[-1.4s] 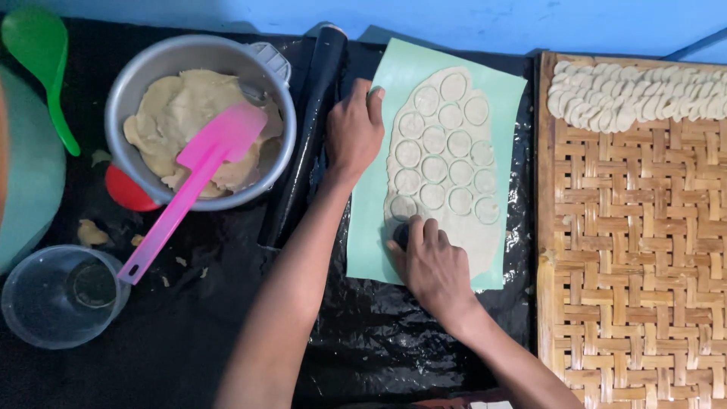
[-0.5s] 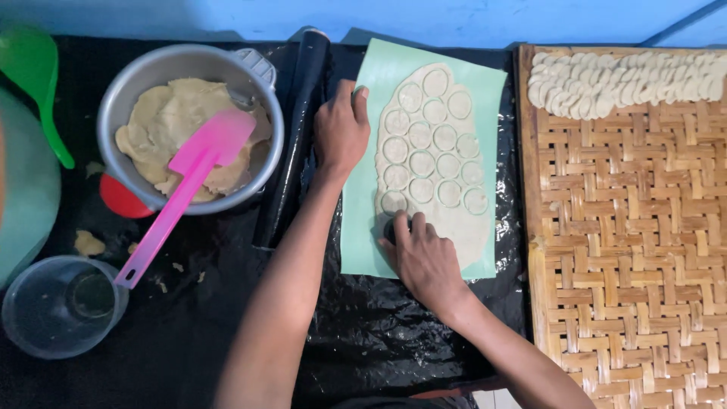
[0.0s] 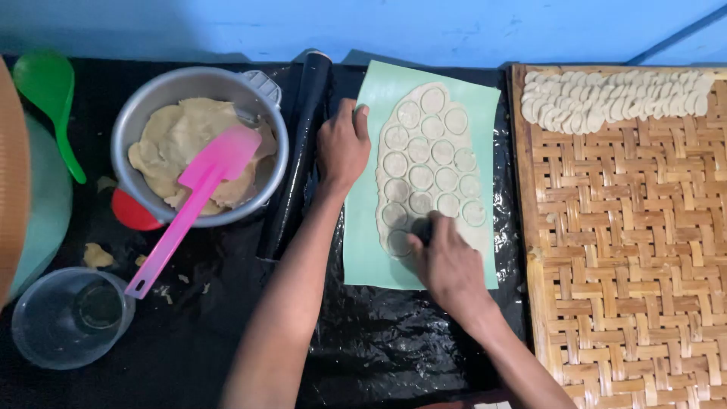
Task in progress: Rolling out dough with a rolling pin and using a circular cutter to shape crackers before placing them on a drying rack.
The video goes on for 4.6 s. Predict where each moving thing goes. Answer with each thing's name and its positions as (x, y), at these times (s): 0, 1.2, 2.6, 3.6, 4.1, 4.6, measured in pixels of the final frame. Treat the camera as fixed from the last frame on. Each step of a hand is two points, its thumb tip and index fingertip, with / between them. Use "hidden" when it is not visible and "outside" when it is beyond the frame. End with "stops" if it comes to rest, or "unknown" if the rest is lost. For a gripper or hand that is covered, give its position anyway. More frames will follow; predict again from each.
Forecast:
small dark circular cutter: (421, 228) (416, 225) (422, 249) (443, 231) (443, 229) (460, 264)
right hand: (405, 241)/(428, 222) (407, 232)/(432, 215) (411, 260)/(436, 242) (430, 237)/(455, 225) (433, 234)/(459, 225) (450, 272)/(475, 253)

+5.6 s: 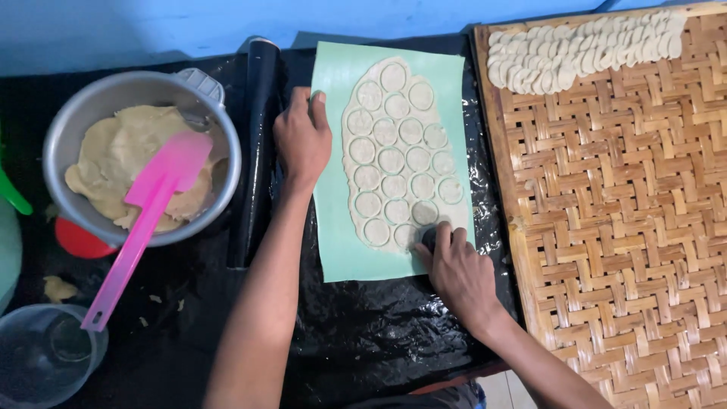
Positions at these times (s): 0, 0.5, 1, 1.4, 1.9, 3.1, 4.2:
small dark circular cutter: (431, 239) (429, 237) (452, 213) (447, 214) (449, 209) (399, 176) (398, 170)
light green plastic mat: (394, 161) (394, 162) (394, 162) (395, 163) (395, 161) (389, 233) (392, 235)
rolled dough sheet: (403, 159) (403, 159) (403, 159) (403, 159) (403, 159) (397, 233) (402, 234)
left hand: (320, 93)/(316, 97) (321, 92)/(317, 96) (321, 91)/(317, 96) (322, 93)/(319, 96) (321, 91)/(317, 95) (320, 156)/(315, 162) (324, 157)/(318, 163)
right hand: (418, 245)/(447, 230) (421, 243)/(447, 228) (440, 223)/(465, 204) (433, 223)/(460, 214) (440, 216)/(465, 208) (397, 194)/(408, 162) (390, 187)/(402, 159)

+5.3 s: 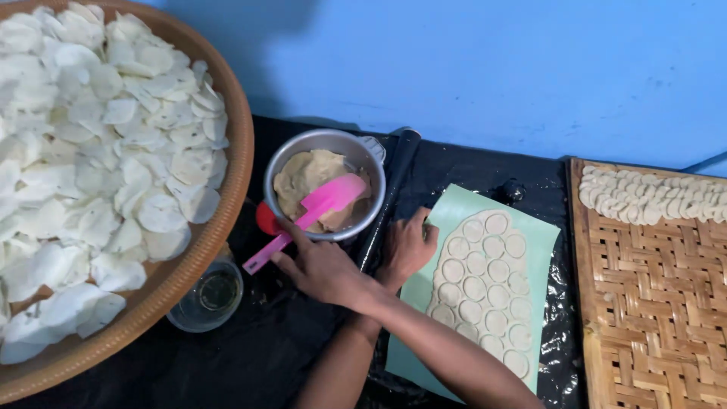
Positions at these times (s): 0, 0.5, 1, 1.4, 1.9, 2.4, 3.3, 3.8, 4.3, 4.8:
pink spatula: (309, 218) (410, 227) (562, 306) (565, 313) (559, 310) (551, 301) (650, 263) (666, 283) (565, 280) (561, 273)
light green plastic mat: (475, 295) (465, 291) (489, 268) (491, 265) (493, 266) (488, 267) (484, 265) (486, 264) (493, 267) (492, 269)
rolled dough sheet: (484, 292) (484, 292) (523, 268) (527, 263) (531, 264) (530, 267) stops
round dough cracker: (519, 284) (519, 284) (519, 284) (519, 284) (532, 257) (536, 251) (663, 219) stops
left hand: (430, 220)/(430, 213) (424, 222)/(425, 214) (453, 197)/(457, 192) (455, 200)/(454, 195) (456, 201)/(455, 197) (456, 202)/(454, 196) (455, 200)/(453, 195) (446, 194)/(451, 194) (454, 198)/(455, 199) (455, 199)/(455, 199)
right hand: (280, 258)/(285, 219) (425, 294)/(436, 242) (575, 337)/(582, 326) (578, 342)/(590, 325) (576, 340)/(585, 325) (574, 337)/(576, 326) (662, 284)/(669, 279) (670, 303)/(685, 293) (584, 304)/(593, 289) (583, 299)/(588, 286)

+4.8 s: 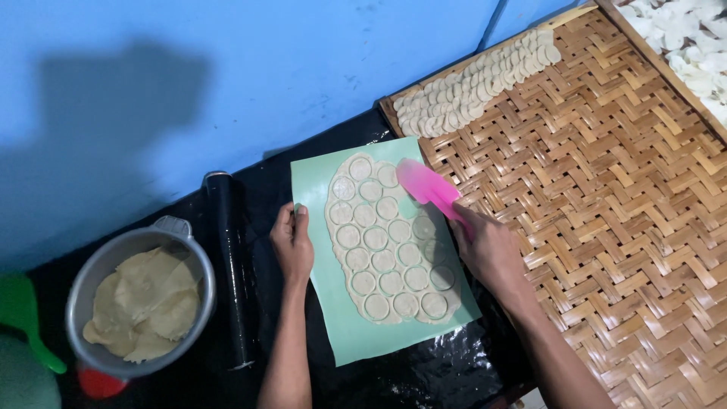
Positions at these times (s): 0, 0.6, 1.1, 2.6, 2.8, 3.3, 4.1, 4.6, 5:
pink spatula: (443, 201) (438, 201) (438, 199) (528, 140) (529, 136) (446, 221) (445, 217) (438, 218) (488, 177)
round dough cracker: (389, 175) (390, 173) (392, 166) (486, 107) stops
round dough cracker: (387, 208) (387, 208) (387, 208) (387, 208) (387, 208) (387, 208) (387, 208) (383, 206) (442, 146)
right hand: (455, 224)/(456, 207) (451, 224)/(452, 209) (453, 223)/(446, 213) (531, 163)/(537, 145) (534, 175)/(538, 150) (461, 249)/(459, 224) (465, 241)/(460, 220) (464, 244)/(461, 226) (502, 210)/(499, 196)

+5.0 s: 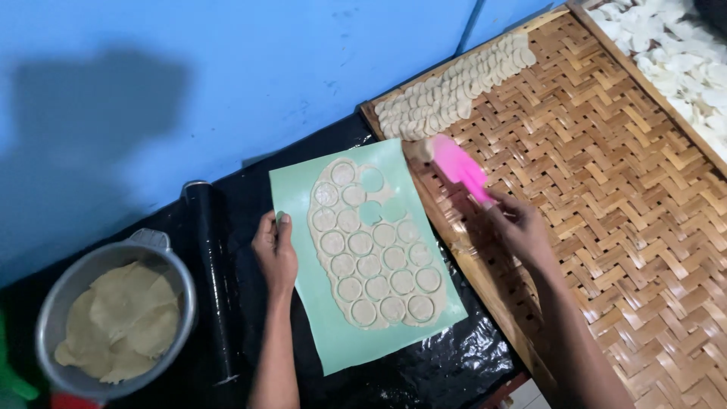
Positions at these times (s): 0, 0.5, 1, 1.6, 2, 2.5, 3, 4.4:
pink spatula: (470, 180) (508, 132) (514, 134) (430, 211) (417, 231) (412, 240) (417, 233) (411, 226)
round dough cracker: (425, 150) (480, 96) (469, 105) stops
right hand: (485, 211)/(482, 198) (516, 155)/(520, 144) (519, 157)/(524, 142) (453, 234)/(449, 212) (442, 263)/(432, 235) (439, 271)/(429, 242) (439, 263)/(433, 239) (432, 257)/(427, 233)

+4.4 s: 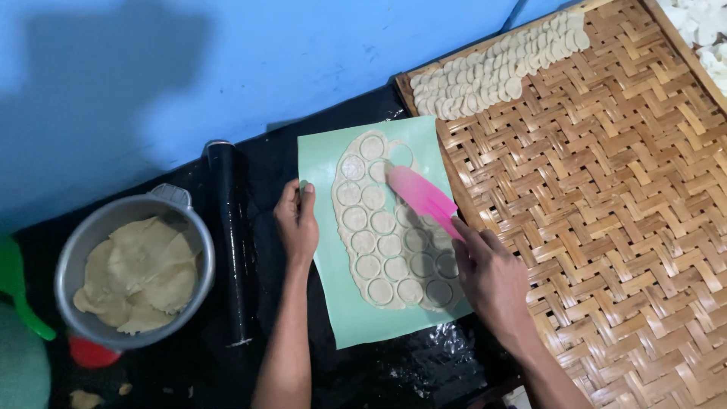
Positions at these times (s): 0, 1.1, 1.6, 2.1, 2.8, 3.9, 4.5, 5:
pink spatula: (438, 211) (435, 213) (426, 218) (455, 198) (554, 115) (452, 199) (447, 204) (437, 204)
round dough cracker: (373, 197) (373, 197) (376, 197) (407, 167) (532, 73) (514, 86) stops
right hand: (457, 246)/(454, 221) (451, 243)/(450, 220) (452, 249)/(447, 229) (476, 232)/(468, 217) (558, 144)/(565, 130) (468, 231)/(467, 207) (459, 237)/(459, 213) (451, 231)/(453, 211)

